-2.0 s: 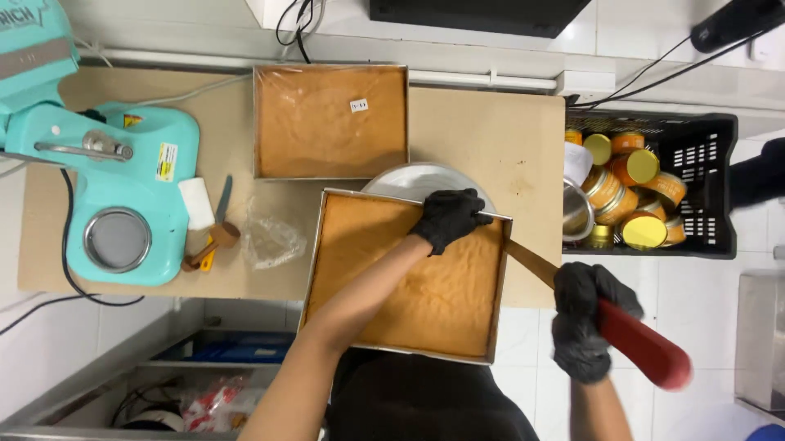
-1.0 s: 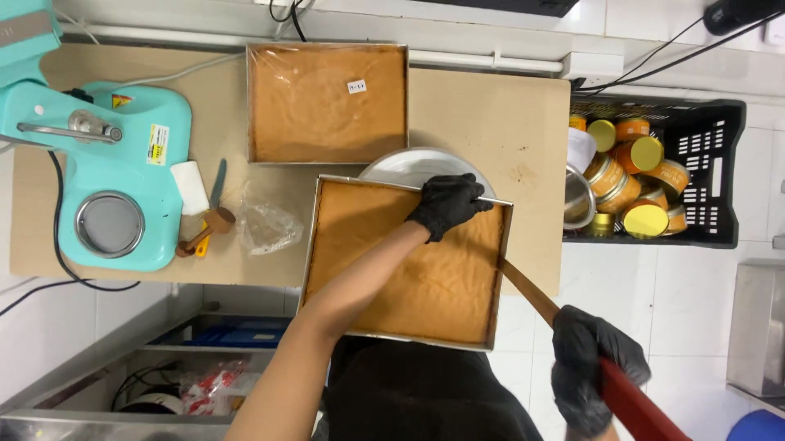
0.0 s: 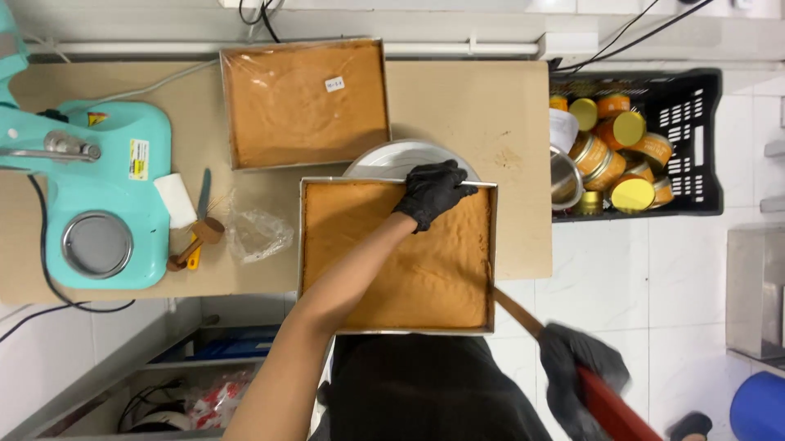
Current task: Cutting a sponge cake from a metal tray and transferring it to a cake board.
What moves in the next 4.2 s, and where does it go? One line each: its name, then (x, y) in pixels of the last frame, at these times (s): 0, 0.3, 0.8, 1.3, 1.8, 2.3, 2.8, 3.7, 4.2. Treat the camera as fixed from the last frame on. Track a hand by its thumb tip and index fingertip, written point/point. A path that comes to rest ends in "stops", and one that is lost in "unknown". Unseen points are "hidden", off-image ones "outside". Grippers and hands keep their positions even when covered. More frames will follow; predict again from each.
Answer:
metal baking tray with round hole: (399, 256) (396, 256) (399, 257) (397, 252) (395, 259) (385, 254) (405, 255) (434, 238) (395, 233)
sponge cake on metal base plate: (399, 257) (396, 258) (399, 258) (397, 253) (395, 259) (385, 254) (405, 255) (430, 248) (398, 222)
red-handled palette knife: (562, 352) (568, 368) (593, 376) (597, 356) (590, 267) (418, 146) stops
left hand: (472, 194)/(462, 178) (471, 194)/(461, 178) (473, 191)/(460, 176) (475, 187)/(458, 180) (351, 201)/(300, 164) (286, 268)/(296, 254) (312, 266)/(344, 255) (299, 286)/(318, 236) (290, 218)/(314, 200)
right hand: (554, 334)/(550, 338) (551, 344)/(546, 344) (554, 335)/(554, 343) (582, 324)/(573, 347) (634, 296)/(611, 287) (492, 258)/(480, 257) (521, 253)/(501, 237) (557, 256)/(548, 196) (504, 211)/(507, 183)

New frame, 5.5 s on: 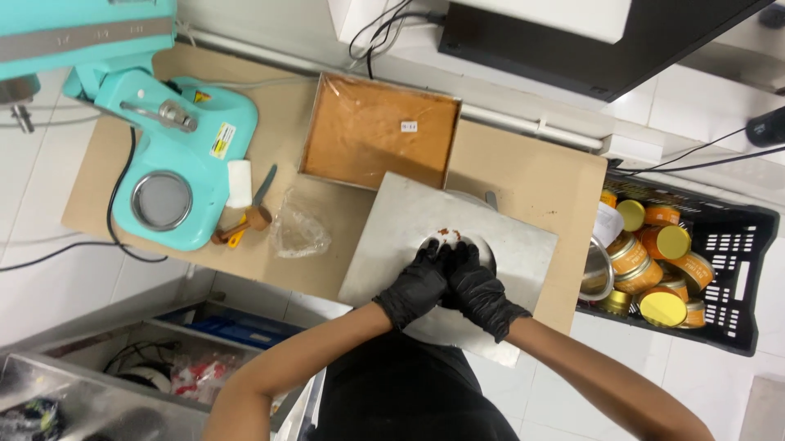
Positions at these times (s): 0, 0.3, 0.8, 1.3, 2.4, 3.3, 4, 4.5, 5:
metal baking tray with round hole: (449, 265) (454, 264) (445, 261) (443, 257) (451, 274) (394, 225) (250, 228) (251, 240) (251, 240)
sponge cake on metal base plate: (454, 251) (458, 253) (453, 252) (453, 250) (456, 267) (455, 296) (451, 251) (457, 242) (482, 223)
left hand: (454, 287)/(462, 248) (424, 260)/(386, 203) (425, 262)/(378, 197) (423, 260)/(376, 199) (477, 288)/(489, 252) (395, 302)/(391, 243) (191, 249)/(218, 234) (312, 267)/(267, 229) (381, 252)/(392, 217)
right hand: (438, 300)/(443, 256) (430, 287)/(428, 245) (424, 282)/(420, 248) (427, 277)/(425, 249) (491, 267)/(531, 218) (480, 203)/(506, 155) (534, 271)/(529, 266) (555, 243)/(552, 242) (590, 226)/(575, 209)

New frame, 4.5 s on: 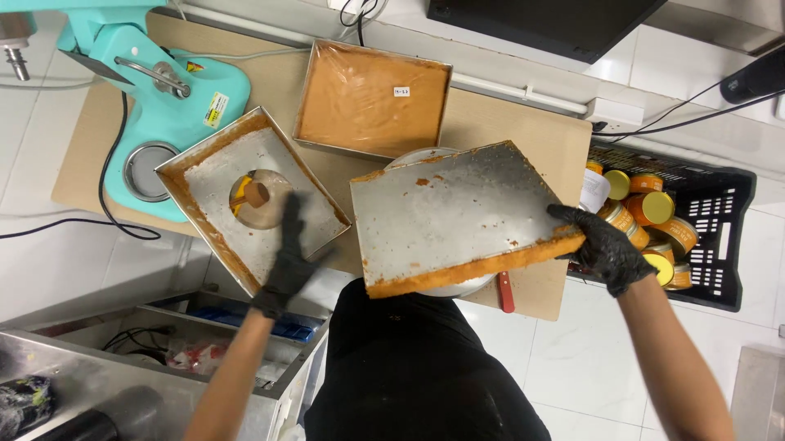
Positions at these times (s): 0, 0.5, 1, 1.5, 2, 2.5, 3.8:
sponge cake on metal base plate: (460, 218) (485, 192) (483, 186) (483, 192) (452, 213) (436, 220) (412, 222)
left hand: (316, 232)/(274, 193) (385, 215)/(396, 178) (390, 204)/(395, 170) (387, 215)/(394, 178) (385, 255)/(403, 240) (406, 311)/(420, 274) (358, 212)/(367, 207)
right hand: (557, 213)/(554, 216) (592, 195)/(577, 181) (591, 176)/(576, 173) (588, 189)/(576, 182) (543, 215)/(544, 207) (522, 265)/(532, 251) (476, 242)/(482, 223)

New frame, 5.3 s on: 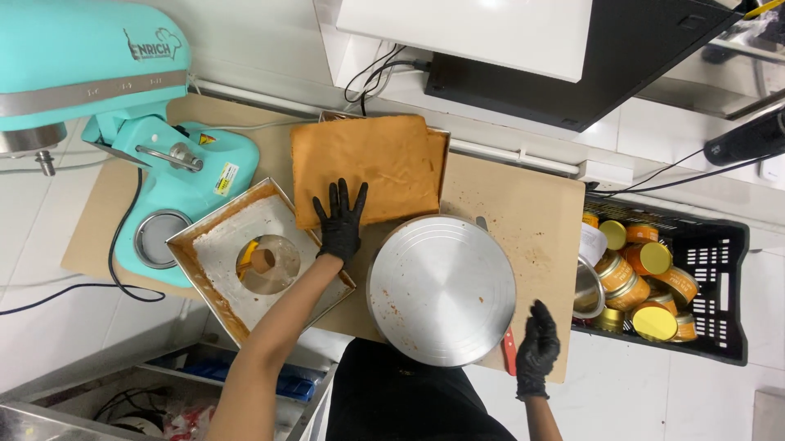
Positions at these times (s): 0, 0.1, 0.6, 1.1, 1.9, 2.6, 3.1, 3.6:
red-handled palette knife: (509, 343) (509, 343) (538, 304) (532, 354) (481, 371) (392, 338) (306, 335) (557, 364)
left hand: (346, 228)/(363, 184) (363, 240)/(364, 198) (376, 292)/(373, 294) (343, 292)/(379, 294) (418, 343)/(448, 358) (344, 308)/(368, 297) (277, 307)/(272, 294) (317, 147)/(339, 144)
right hand: (533, 321)/(536, 304) (524, 329)/(543, 316) (530, 354)/(527, 342) (525, 408)/(514, 395) (481, 432)/(472, 420) (418, 375)/(413, 365) (373, 353)/(365, 324) (534, 391)/(555, 379)

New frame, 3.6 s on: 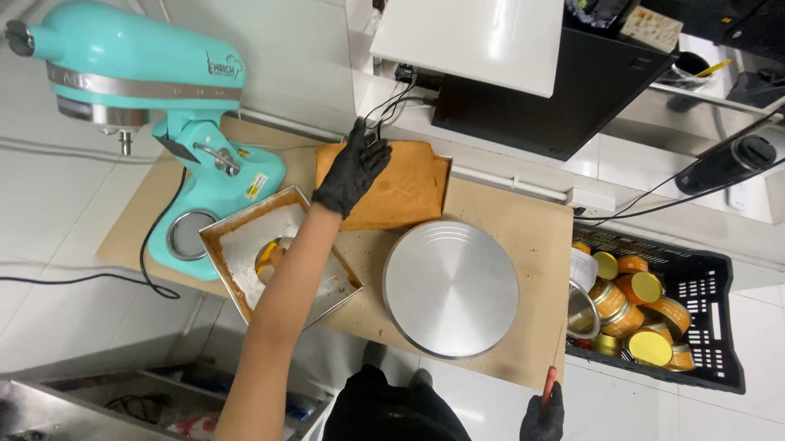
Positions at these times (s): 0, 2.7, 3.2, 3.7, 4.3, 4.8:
red-handled palette knife: (557, 349) hidden (525, 411) stops
white rectangular cake board: (472, 39) (472, 39) (472, 39) (472, 39) (468, 299) (476, 307)
piping bag of yellow filling: hidden outside (394, 382) (663, 387) (554, 319) (463, 304)
left hand: (356, 131)/(373, 133) outside (384, 438)/(362, 395) (374, 308)/(372, 291) (371, 312)/(381, 309) (387, 357)/(393, 347)

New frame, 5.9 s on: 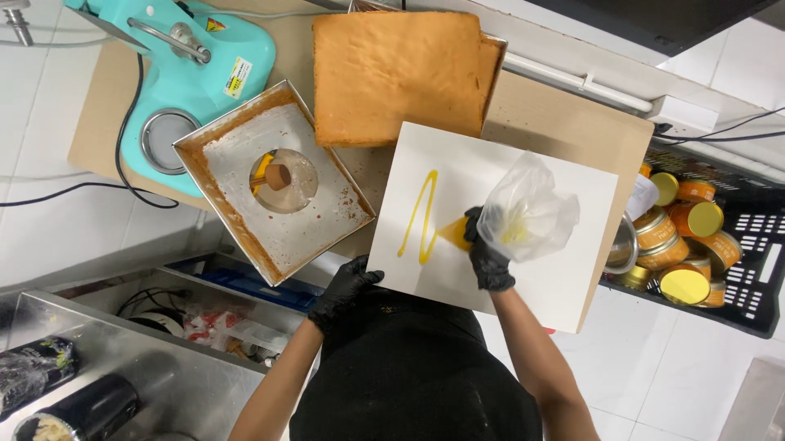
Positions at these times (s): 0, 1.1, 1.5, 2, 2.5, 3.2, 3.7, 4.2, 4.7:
white rectangular cake board: (491, 225) (504, 219) (508, 211) (509, 214) (518, 215) (516, 210) (515, 217) (521, 214) (508, 224)
piping bag of yellow filling: (493, 223) (557, 183) (536, 282) (588, 207) (587, 264) (610, 296) (640, 214) (618, 315) (654, 218)
right hand: (482, 215)/(472, 217) (547, 177)/(538, 181) (529, 269)/(518, 267) (577, 198)/(570, 200) (576, 252)/(568, 257) (608, 280)/(600, 282) (638, 208)/(663, 206) (620, 301)/(617, 297) (680, 204)/(694, 205)

